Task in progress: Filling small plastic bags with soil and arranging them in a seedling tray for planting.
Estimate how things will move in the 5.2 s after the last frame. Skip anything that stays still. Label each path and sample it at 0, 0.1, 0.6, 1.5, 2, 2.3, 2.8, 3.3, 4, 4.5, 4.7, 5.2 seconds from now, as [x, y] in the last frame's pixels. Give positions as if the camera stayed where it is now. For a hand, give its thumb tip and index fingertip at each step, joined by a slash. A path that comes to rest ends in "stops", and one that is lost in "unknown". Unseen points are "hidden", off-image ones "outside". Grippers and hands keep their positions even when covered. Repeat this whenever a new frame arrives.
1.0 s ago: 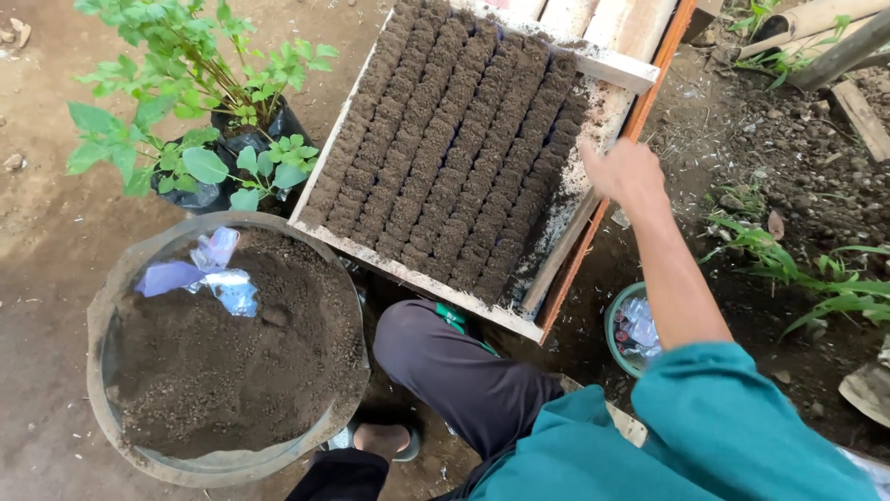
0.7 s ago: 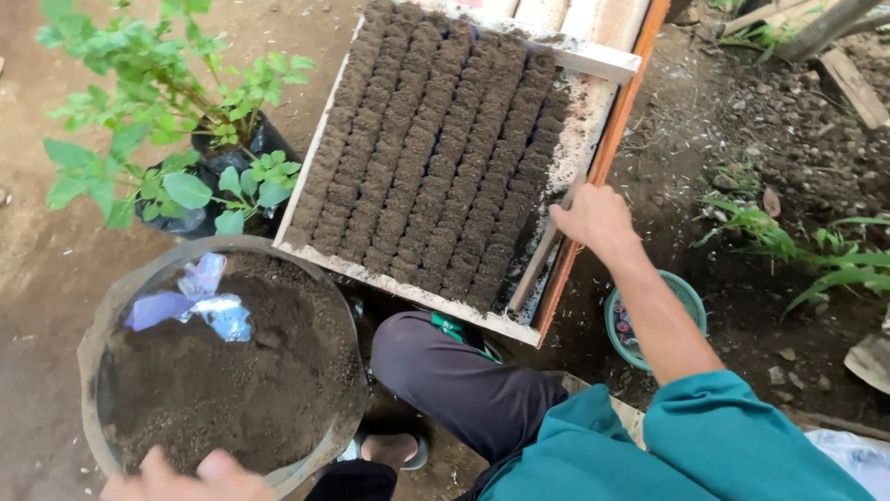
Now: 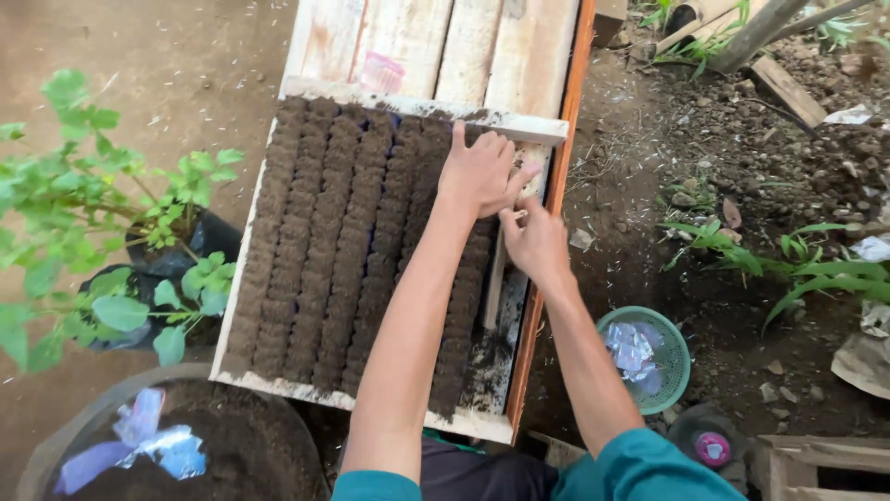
wooden stick: [496, 271] [497, 271] [485, 277] [489, 287] [527, 273] [520, 291] stops
bunch of small bluish plastic bags: [177, 452] [177, 452] [177, 452] [177, 452] [177, 452] [177, 452] [177, 452] [183, 471] outside outside outside outside
left hand: [529, 167]/[505, 149] [542, 175]/[502, 170] [544, 181]/[490, 192] [528, 207]/[508, 163] [204, 446]/[173, 428] outside outside outside outside outside outside outside
right hand: [502, 210]/[506, 208] [503, 210]/[507, 206] [494, 220]/[504, 215] [499, 249]/[501, 245] [503, 260]/[536, 293] outside [165, 497]/[166, 478] outside/[165, 492] outside outside outside outside

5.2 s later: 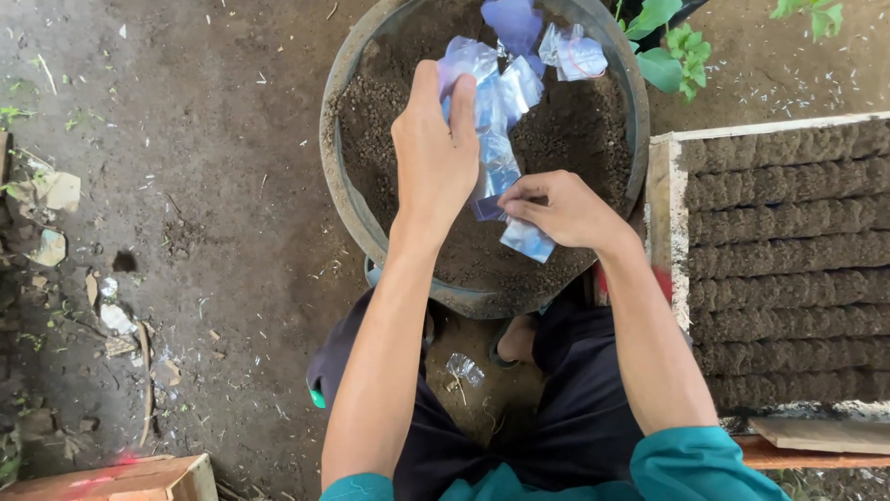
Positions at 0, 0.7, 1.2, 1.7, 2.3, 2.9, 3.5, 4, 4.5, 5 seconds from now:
bunch of small bluish plastic bags: [481, 118] [470, 116] [475, 117] [495, 109] [512, 109] [516, 106] [527, 98] stops
small purple-tinted plastic bag: [489, 206] [499, 213] [491, 206] [506, 180] [509, 171] [508, 203] [546, 146] [550, 191] [555, 172] [533, 173]
small clear bluish plastic bag: [527, 239] [520, 254] [495, 221] stops
left hand: [462, 81]/[453, 110] [437, 82]/[432, 104] [444, 81]/[440, 107] [472, 85]/[461, 104] [497, 101]/[479, 124] [509, 110]/[495, 132] [563, 159]/[535, 119] [557, 188]/[544, 196] [556, 191]/[534, 195] [532, 185]/[526, 169]
right hand: [504, 207]/[501, 212] [503, 230]/[506, 197] [507, 193]/[495, 171] [505, 180]/[508, 193] [522, 160]/[511, 178] [517, 225]/[522, 241] [545, 148]/[528, 160] [552, 169]/[544, 185] [569, 203]/[561, 169] [539, 211]/[525, 183]

